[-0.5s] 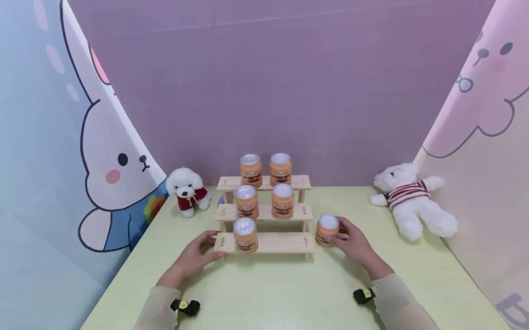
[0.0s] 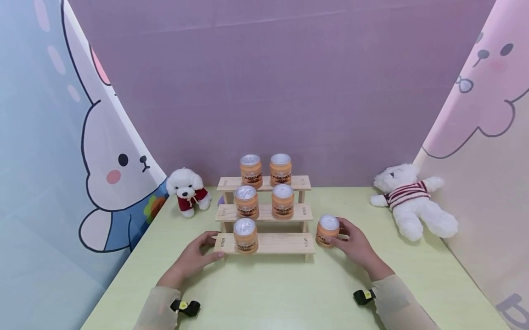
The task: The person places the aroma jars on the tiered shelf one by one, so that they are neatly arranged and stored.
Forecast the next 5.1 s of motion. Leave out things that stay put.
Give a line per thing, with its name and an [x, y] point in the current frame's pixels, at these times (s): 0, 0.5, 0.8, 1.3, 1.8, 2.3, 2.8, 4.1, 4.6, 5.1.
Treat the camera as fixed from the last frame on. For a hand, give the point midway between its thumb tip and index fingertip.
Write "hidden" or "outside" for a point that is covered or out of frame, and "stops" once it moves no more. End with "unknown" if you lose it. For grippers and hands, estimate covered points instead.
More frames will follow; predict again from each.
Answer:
orange aroma jar: [327, 232] [330, 228] [330, 226] [328, 225] [319, 229] [307, 231] [292, 233] [283, 234] stops
right hand: [328, 229] [331, 226] [332, 224] [330, 224] [321, 227] [306, 228] [292, 231] [286, 236] stops

